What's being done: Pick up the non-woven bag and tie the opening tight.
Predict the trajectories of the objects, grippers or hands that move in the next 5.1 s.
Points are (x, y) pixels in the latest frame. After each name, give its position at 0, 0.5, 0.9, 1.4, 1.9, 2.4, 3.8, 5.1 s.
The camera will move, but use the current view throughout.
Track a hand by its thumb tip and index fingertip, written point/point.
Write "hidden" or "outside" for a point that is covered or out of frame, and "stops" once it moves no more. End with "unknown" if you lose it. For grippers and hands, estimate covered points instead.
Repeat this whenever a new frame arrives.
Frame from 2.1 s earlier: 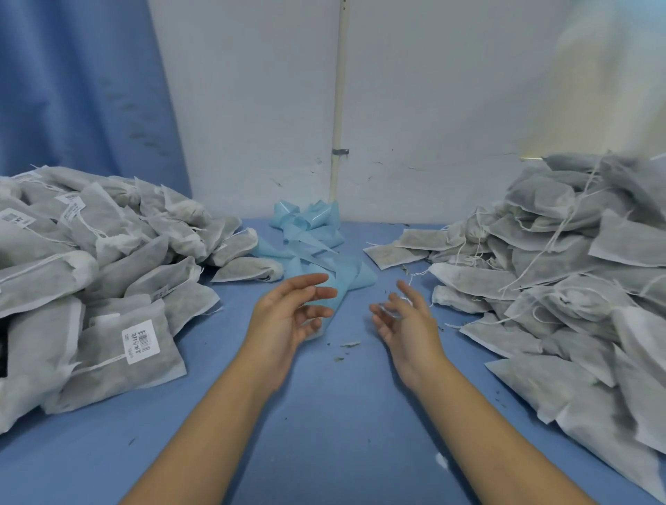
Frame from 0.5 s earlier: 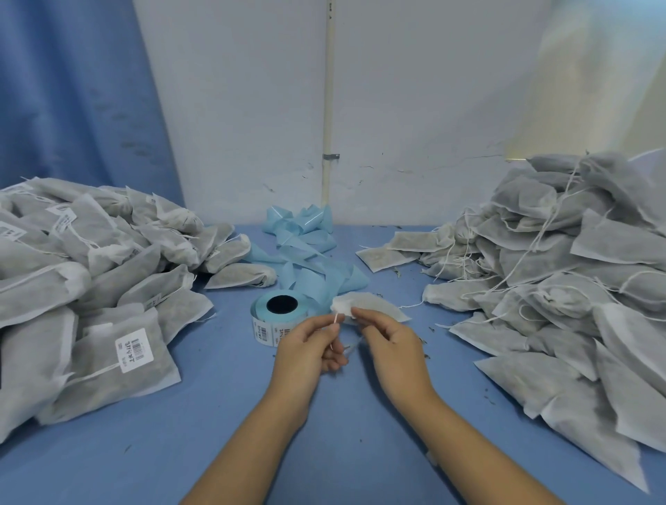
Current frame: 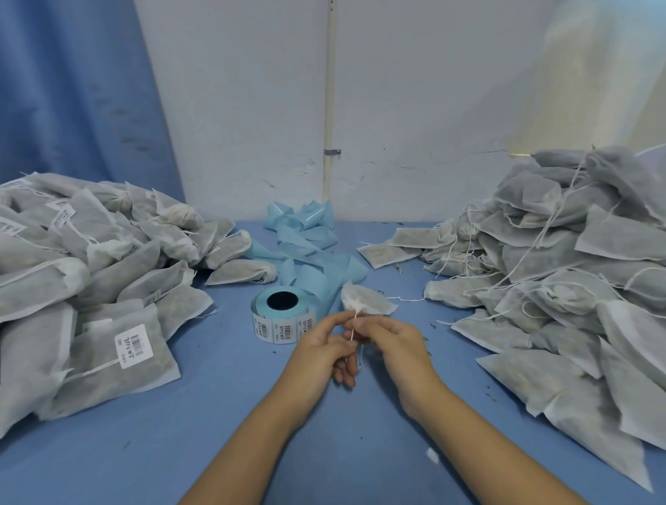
white non-woven drawstring bag: (367, 300) (366, 291) (364, 298) (358, 293) (364, 300) (365, 310) (364, 311) (343, 308)
left hand: (352, 342)/(364, 315) (354, 355)/(365, 335) (347, 333)/(352, 340) (355, 326)/(366, 328) (351, 326)/(360, 330) (353, 324)/(360, 335) (350, 321)/(360, 325) (312, 301)/(320, 294)
right hand: (352, 325)/(347, 333) (364, 317)/(355, 317) (372, 313)/(369, 323) (369, 321)/(366, 324) (366, 318)/(356, 302) (365, 314)/(365, 306) (369, 319)/(368, 323) (374, 313)/(386, 311)

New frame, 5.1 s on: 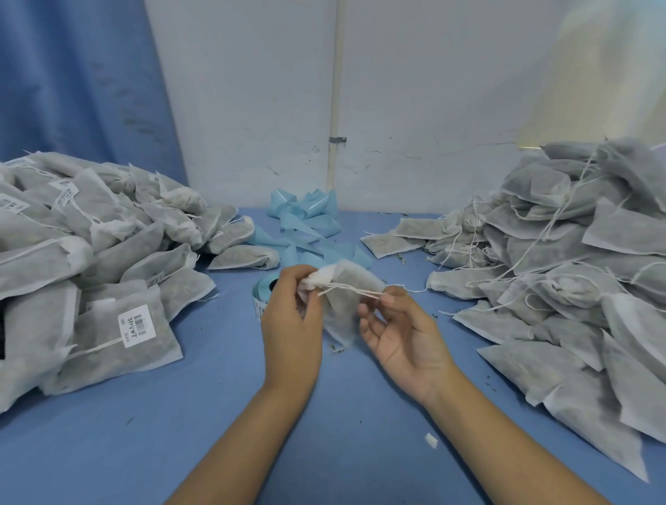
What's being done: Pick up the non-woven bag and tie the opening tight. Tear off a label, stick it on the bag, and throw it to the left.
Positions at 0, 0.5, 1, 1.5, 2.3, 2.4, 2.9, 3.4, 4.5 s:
white non-woven drawstring bag: (346, 295) (341, 296) (337, 294) (324, 293) (283, 337) (283, 336) (296, 338) (313, 351) (295, 309)
left hand: (315, 286)/(323, 279) (303, 288)/(309, 263) (358, 299)/(334, 284) (325, 286)/(325, 283) (269, 325)/(294, 287) (269, 318)/(293, 286) (284, 319)/(302, 329) (306, 337)/(330, 324) (295, 310)/(293, 287)
right hand: (377, 300)/(389, 298) (357, 306)/(371, 308) (359, 308)/(372, 311) (346, 314)/(355, 313) (327, 309)/(325, 309) (339, 304)/(336, 310) (360, 292)/(357, 298) (337, 314)/(335, 283) (328, 307)/(337, 273)

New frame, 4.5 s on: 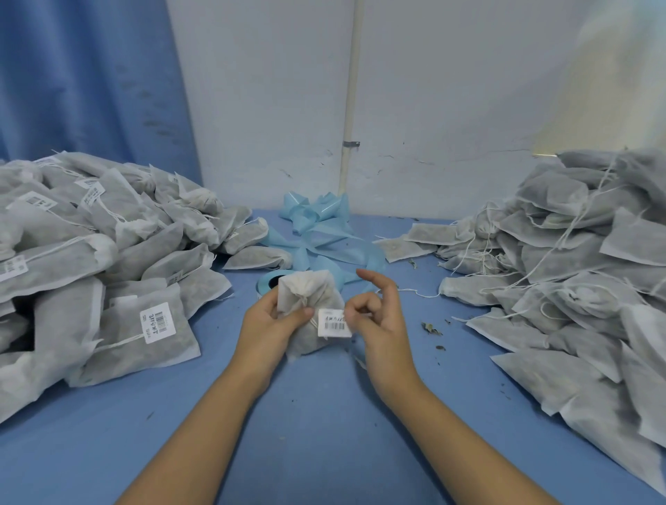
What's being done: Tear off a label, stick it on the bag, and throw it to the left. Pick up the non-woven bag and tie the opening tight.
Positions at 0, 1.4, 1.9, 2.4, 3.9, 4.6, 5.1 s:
white non-woven drawstring bag: (310, 310) (337, 284) (155, 160) (195, 208) stops
white non-woven drawstring bag: (475, 289) (475, 289) (475, 289) (475, 289) (374, 291) (387, 290) (381, 291)
white barcode label: (334, 323) (340, 306) hidden hidden hidden hidden hidden
left hand: (310, 311)/(309, 289) (332, 312)/(335, 298) (269, 239)/(267, 230) (336, 284)/(348, 269) (365, 317)/(374, 304) (367, 325)/(376, 317) (371, 319)/(371, 325)
right hand: (344, 310)/(354, 277) (350, 288)/(339, 298) (355, 292)/(343, 302) (414, 295)/(426, 274) (386, 305)/(380, 312) (387, 304)/(379, 295) (391, 301)/(390, 317)

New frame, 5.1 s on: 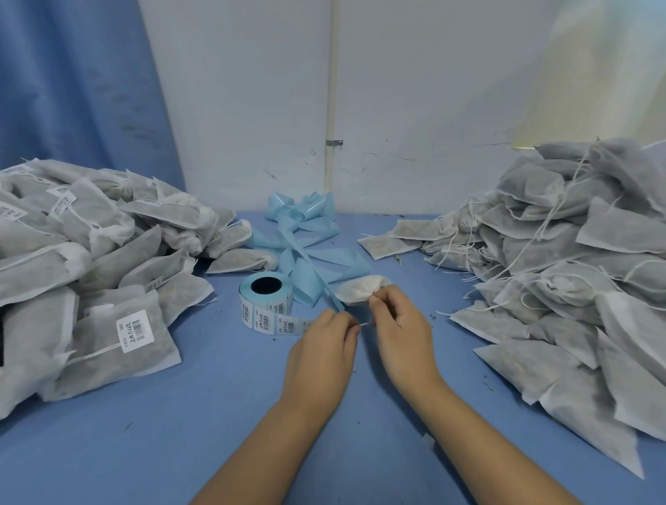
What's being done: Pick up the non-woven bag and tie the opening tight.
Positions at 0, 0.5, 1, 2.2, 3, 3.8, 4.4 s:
white non-woven drawstring bag: (362, 289) (360, 271) (383, 277) (363, 287) (358, 295) stops
left hand: (354, 318)/(354, 323) (346, 302)/(360, 300) (367, 301)/(385, 290) (341, 298)/(352, 303) (355, 304)/(363, 310) (356, 308)/(367, 311) (345, 337)/(365, 305)
right hand: (373, 298)/(372, 315) (364, 325)/(352, 290) (378, 300)/(367, 270) (351, 312)/(354, 312) (370, 300)/(369, 302) (377, 297)/(380, 306) (380, 295)/(381, 301)

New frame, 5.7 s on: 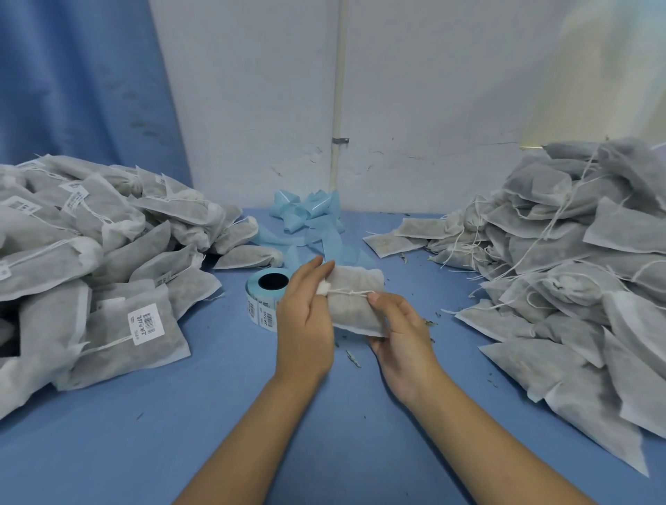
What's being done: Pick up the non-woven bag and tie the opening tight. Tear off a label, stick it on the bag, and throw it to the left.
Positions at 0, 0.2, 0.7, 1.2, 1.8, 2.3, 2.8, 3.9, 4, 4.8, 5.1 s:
white non-woven drawstring bag: (353, 299) (355, 299) (350, 299) (341, 282) (334, 304) (322, 343) (320, 343) (319, 313) (319, 313) (355, 283) (344, 285)
white barcode label: hidden hidden hidden hidden hidden hidden hidden (336, 329) (334, 330) (371, 301) (354, 299)
left hand: (316, 295)/(335, 261) (350, 286)/(335, 260) (343, 284)/(325, 259) (336, 272)/(316, 262) (326, 287)/(325, 274) (323, 316)/(330, 314) (319, 330)/(328, 315) (319, 303)/(316, 284) (321, 305)/(319, 286) (362, 305)/(353, 291) (348, 307)/(348, 297)
right hand: (366, 297)/(372, 299) (367, 296)/(371, 298) (362, 298)/(367, 300) (357, 303)/(364, 304) (341, 325)/(334, 286) (384, 296)/(375, 289) (355, 308)/(351, 294) (348, 313)/(352, 273) (345, 315)/(341, 277) (355, 291)/(346, 294) (363, 287)/(345, 297)

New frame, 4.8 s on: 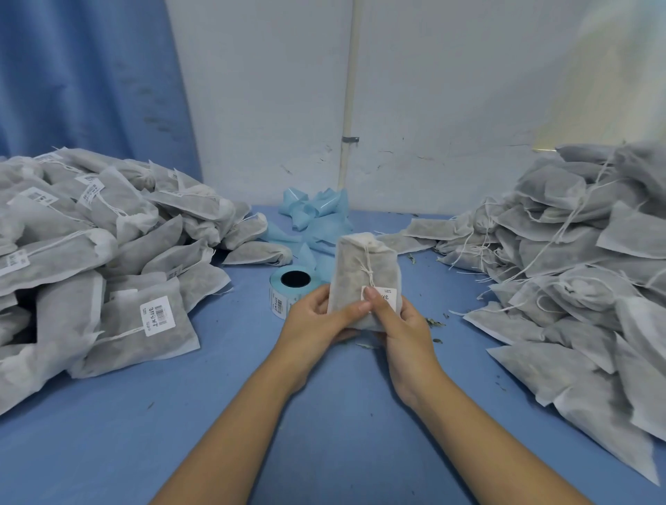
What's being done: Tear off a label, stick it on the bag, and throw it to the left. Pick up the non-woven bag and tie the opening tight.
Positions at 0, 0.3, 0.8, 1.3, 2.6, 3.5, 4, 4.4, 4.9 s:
white non-woven drawstring bag: (365, 281) (354, 282) (200, 163) (188, 178) stops
white non-woven drawstring bag: (504, 324) (504, 324) (504, 324) (504, 324) (413, 294) (395, 272) (399, 284) (403, 283) (393, 291)
white barcode label: (381, 299) (363, 297) (273, 239) (177, 177) stops
left hand: (371, 303)/(362, 289) (357, 305)/(357, 295) (288, 234)/(272, 223) (351, 279)/(366, 269) (364, 276)/(361, 293) (316, 244)/(342, 253) (321, 261)/(348, 272) (351, 284)/(360, 296) (367, 303)/(373, 313)
right hand: (365, 289)/(355, 292) (372, 285)/(354, 295) (375, 289)/(352, 296) (421, 310)/(431, 284) (372, 317)/(345, 298) (402, 297)/(406, 311) (393, 298)/(393, 307) (393, 293)/(391, 301) (384, 295)/(378, 313)

